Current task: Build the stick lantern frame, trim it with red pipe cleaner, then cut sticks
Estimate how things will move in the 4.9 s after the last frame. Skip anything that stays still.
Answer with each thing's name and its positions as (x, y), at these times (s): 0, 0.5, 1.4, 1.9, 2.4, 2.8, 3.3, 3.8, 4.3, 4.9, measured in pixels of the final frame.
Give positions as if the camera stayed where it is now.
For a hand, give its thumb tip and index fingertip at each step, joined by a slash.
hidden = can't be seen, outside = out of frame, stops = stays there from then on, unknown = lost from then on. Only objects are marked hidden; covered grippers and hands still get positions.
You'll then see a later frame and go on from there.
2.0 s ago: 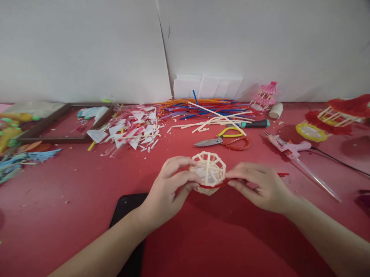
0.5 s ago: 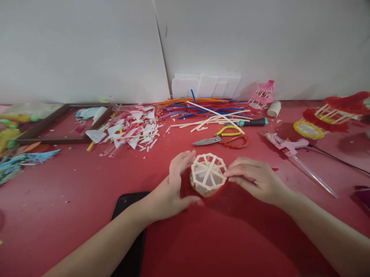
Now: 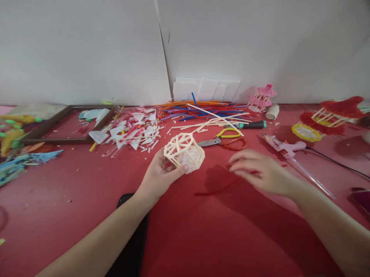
cream stick lantern frame: (184, 153) (191, 160) (187, 163) (192, 171) (194, 169) stops
pink hot glue gun: (285, 147) (282, 148) (296, 123) (283, 152) (263, 192) (259, 197) (258, 197) (260, 194) (265, 189) (266, 186)
left hand: (188, 164)/(177, 151) (192, 171)/(190, 150) (191, 176)/(190, 156) (201, 185)/(201, 162) (207, 186)/(196, 164) (209, 188)/(197, 163) (208, 186)/(195, 163) stops
right hand: (244, 167)/(236, 167) (295, 148)/(283, 142) (283, 144)/(282, 137) unknown

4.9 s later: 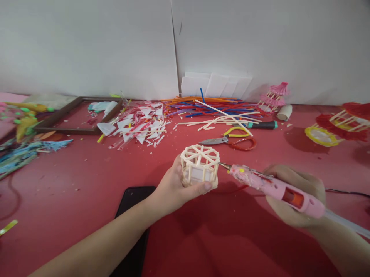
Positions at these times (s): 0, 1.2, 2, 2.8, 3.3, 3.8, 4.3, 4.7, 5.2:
cream stick lantern frame: (200, 166) (196, 162) (207, 170) (211, 175) stops
red pipe cleaner: (246, 187) (246, 187) (251, 189) (251, 196) (251, 198) (254, 195) (257, 194) stops
pink hot glue gun: (276, 189) hidden (298, 160) stops
left hand: (213, 184)/(203, 159) (207, 176)/(189, 154) (214, 198)/(194, 150) (206, 196)/(208, 185) (204, 192)/(206, 189) (202, 186)/(205, 189) (201, 184)/(205, 188) (199, 184)/(206, 188) (202, 186)/(206, 188)

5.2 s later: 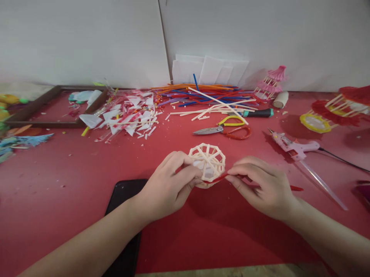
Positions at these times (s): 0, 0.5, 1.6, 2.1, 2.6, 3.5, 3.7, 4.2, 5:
red pipe cleaner: (250, 181) (245, 183) (246, 181) (245, 181) (245, 184) (244, 186) (244, 186) (244, 187) (242, 190)
left hand: (195, 177)/(199, 179) (199, 176)/(194, 174) (201, 178)/(205, 177) (206, 184)/(204, 177) (207, 183)/(205, 177) (208, 193)/(206, 174) (198, 176)/(197, 173) (196, 172)/(193, 172) (203, 184)/(209, 181)
right hand: (232, 177)/(229, 176) (228, 180)/(227, 180) (226, 178)/(225, 178) (225, 174)/(224, 175) (223, 179)/(215, 177) (223, 179)/(215, 178) (222, 179)/(216, 178) (222, 181)/(216, 178) (222, 184)/(218, 183)

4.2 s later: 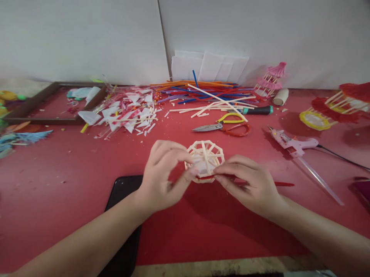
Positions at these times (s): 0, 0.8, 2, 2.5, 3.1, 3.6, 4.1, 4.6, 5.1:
cream stick lantern frame: (205, 162) (201, 164) (197, 162) stops
red pipe cleaner: (242, 182) (239, 186) (222, 202) (243, 210) stops
pink hot glue gun: (292, 144) (292, 144) (292, 144) (291, 144) (285, 170) (257, 184) stops
left hand: (195, 168)/(191, 168) (201, 180)/(207, 176) (200, 175)/(205, 177) (198, 176)/(203, 177) stops
right hand: (220, 176)/(214, 174) (220, 180)/(216, 179) (219, 194)/(215, 186) (304, 148)/(293, 136) (265, 171)/(262, 163) (253, 181)/(248, 177) (254, 180)/(247, 177) (254, 178)/(249, 178) (255, 180)/(252, 177)

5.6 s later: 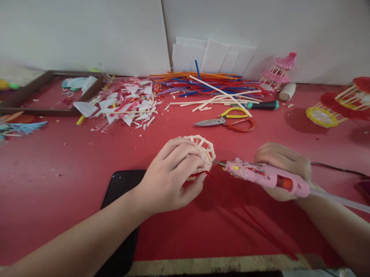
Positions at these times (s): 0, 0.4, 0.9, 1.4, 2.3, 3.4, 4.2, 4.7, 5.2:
red pipe cleaner: (244, 207) (244, 208) (244, 209) (245, 213) (247, 166) (241, 164) (241, 180) (239, 175) (239, 180)
pink hot glue gun: (267, 176) (267, 174) (275, 142) (293, 146) stops
left hand: (200, 173)/(204, 171) (200, 173)/(205, 171) (200, 173)/(205, 171) (201, 174)/(207, 173) (201, 173)/(207, 174) (202, 180)/(211, 183) (206, 181)/(213, 177) (205, 180)/(213, 176) (205, 181)/(212, 174)
right hand: (260, 173)/(259, 171) (259, 170)/(260, 170) (281, 148)/(276, 141) (275, 144)/(268, 137) (230, 168)/(228, 170) (225, 167)/(215, 163) (220, 179)/(212, 178) (224, 175)/(213, 167) (220, 179)/(212, 178)

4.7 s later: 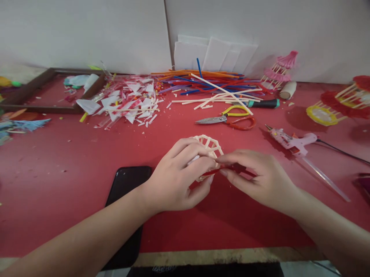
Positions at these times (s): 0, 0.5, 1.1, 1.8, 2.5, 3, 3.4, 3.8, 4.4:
red pipe cleaner: (241, 170) (241, 175) (241, 174) (246, 179) (246, 181) (244, 176) stops
right hand: (226, 171)/(216, 163) (223, 175)/(215, 174) (223, 176)/(216, 167) (226, 176)/(223, 177) (226, 177)/(224, 179) (222, 175)/(223, 181) (222, 175)/(225, 181) (223, 175)/(226, 181) (221, 174)/(222, 178)

